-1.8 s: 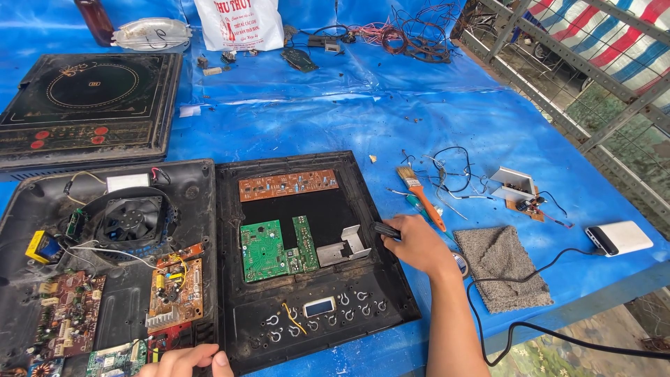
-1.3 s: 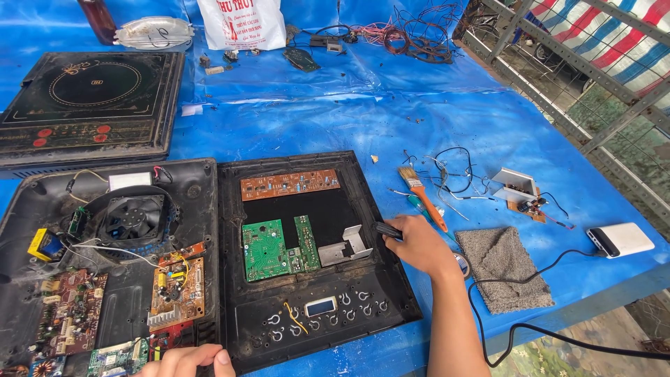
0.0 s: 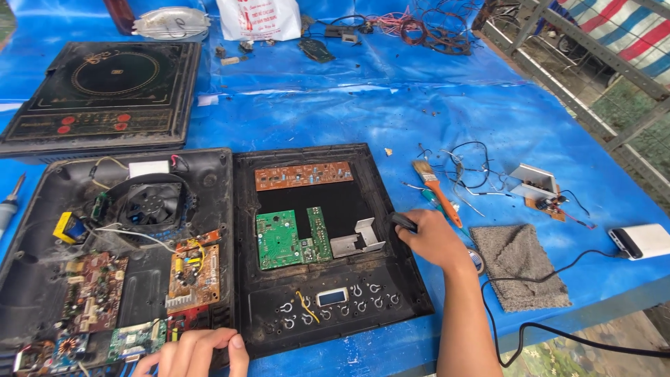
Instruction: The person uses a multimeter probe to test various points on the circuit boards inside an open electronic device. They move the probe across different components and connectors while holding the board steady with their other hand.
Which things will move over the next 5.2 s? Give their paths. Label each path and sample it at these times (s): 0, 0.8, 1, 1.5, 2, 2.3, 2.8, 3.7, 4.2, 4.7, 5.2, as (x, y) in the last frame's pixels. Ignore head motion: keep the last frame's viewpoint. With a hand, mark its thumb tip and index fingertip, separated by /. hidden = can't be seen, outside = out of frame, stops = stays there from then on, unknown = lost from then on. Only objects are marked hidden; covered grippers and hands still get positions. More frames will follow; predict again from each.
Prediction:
black screwdriver: (406, 222) (449, 224) (451, 177) (532, 152) (390, 182) (423, 175) (416, 180) (415, 184) (410, 180) (342, 225) (296, 280)
left hand: (233, 336)/(237, 338) (225, 331)/(235, 338) (226, 328)/(234, 337) (229, 326)/(234, 328) (233, 328)/(236, 329) (232, 329)/(235, 328) (229, 328)/(232, 330) (227, 324)/(233, 336) (228, 324)/(234, 335) (227, 324)/(234, 333) (228, 331)/(225, 322)
right hand: (398, 228)/(394, 227) (411, 217)/(397, 180) (449, 147)/(442, 136) (538, 110)/(585, 92) (381, 183)/(383, 179) (426, 173)/(430, 162) (420, 178)/(424, 159) (409, 182)/(424, 187) (400, 187)/(410, 201) (346, 233)/(341, 214) (307, 264)/(310, 260)

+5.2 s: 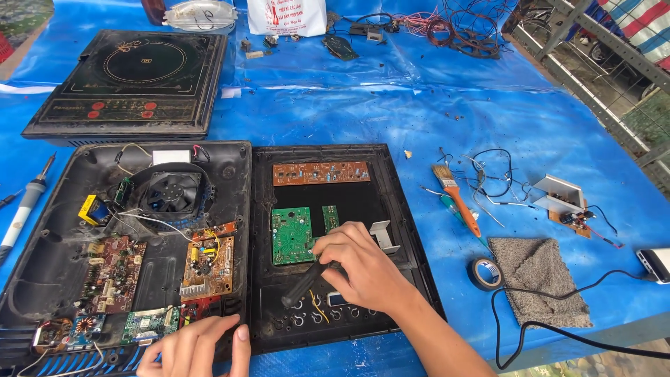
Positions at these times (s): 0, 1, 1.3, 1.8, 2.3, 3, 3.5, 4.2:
black screwdriver: (311, 280) (342, 226) (338, 221) (339, 220) (342, 225) (337, 231) (307, 220) (312, 215)
left hand: (241, 325)/(238, 315) (329, 224)/(294, 234) (319, 230)/(329, 200) (327, 232)/(329, 206) (332, 234)/(337, 213) (337, 238)/(327, 228) (313, 228)/(301, 221) (318, 221)/(302, 222)
right hand: (323, 264)/(326, 261) (374, 236)/(375, 226) (368, 233)/(374, 225) (373, 236)/(372, 228) (370, 237)/(368, 229) (356, 242)/(362, 234) (416, 187)/(426, 163) (342, 234)/(340, 208)

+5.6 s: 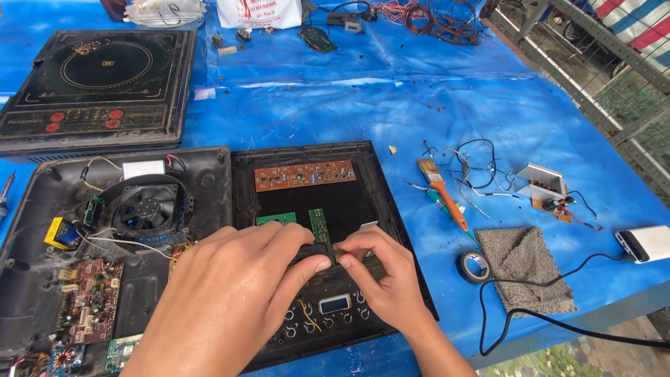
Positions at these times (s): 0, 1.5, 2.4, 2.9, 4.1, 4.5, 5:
black screwdriver: (314, 250) (302, 241) (306, 226) (303, 230) (318, 235) stops
left hand: (319, 264)/(296, 254) (308, 248)/(291, 225) (320, 231)/(302, 216) (320, 231)/(299, 220) (324, 235)/(298, 234) (322, 235)/(298, 226) (324, 239)/(297, 236)
right hand: (342, 257)/(339, 250) (359, 250)/(340, 274) (344, 243)/(342, 239) (341, 253)/(338, 249) (367, 248)/(352, 261) (343, 254)/(353, 248) (357, 254)/(340, 261)

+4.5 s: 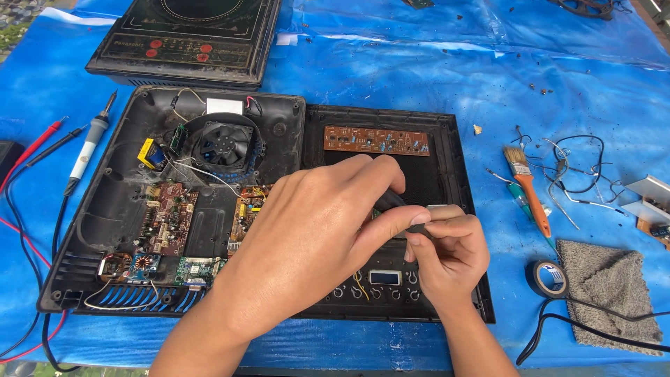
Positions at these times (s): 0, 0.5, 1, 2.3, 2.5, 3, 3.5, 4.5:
black screwdriver: (396, 205) (396, 207) (399, 211) (354, 181) (351, 182) (346, 187) (348, 199) (525, 374)
left hand: (417, 213)/(388, 196) (421, 217)/(386, 207) (426, 224)/(386, 212) (321, 188)/(323, 176) (315, 192)/(317, 191) (332, 231)/(331, 190) (331, 234)/(333, 191) unknown
right hand: (417, 235)/(429, 232) (434, 240)/(408, 241) (442, 243)/(421, 241) (352, 187)/(351, 155) (349, 188)/(347, 157) (350, 184)/(335, 163) (340, 208)/(349, 196) (575, 364)/(546, 341)

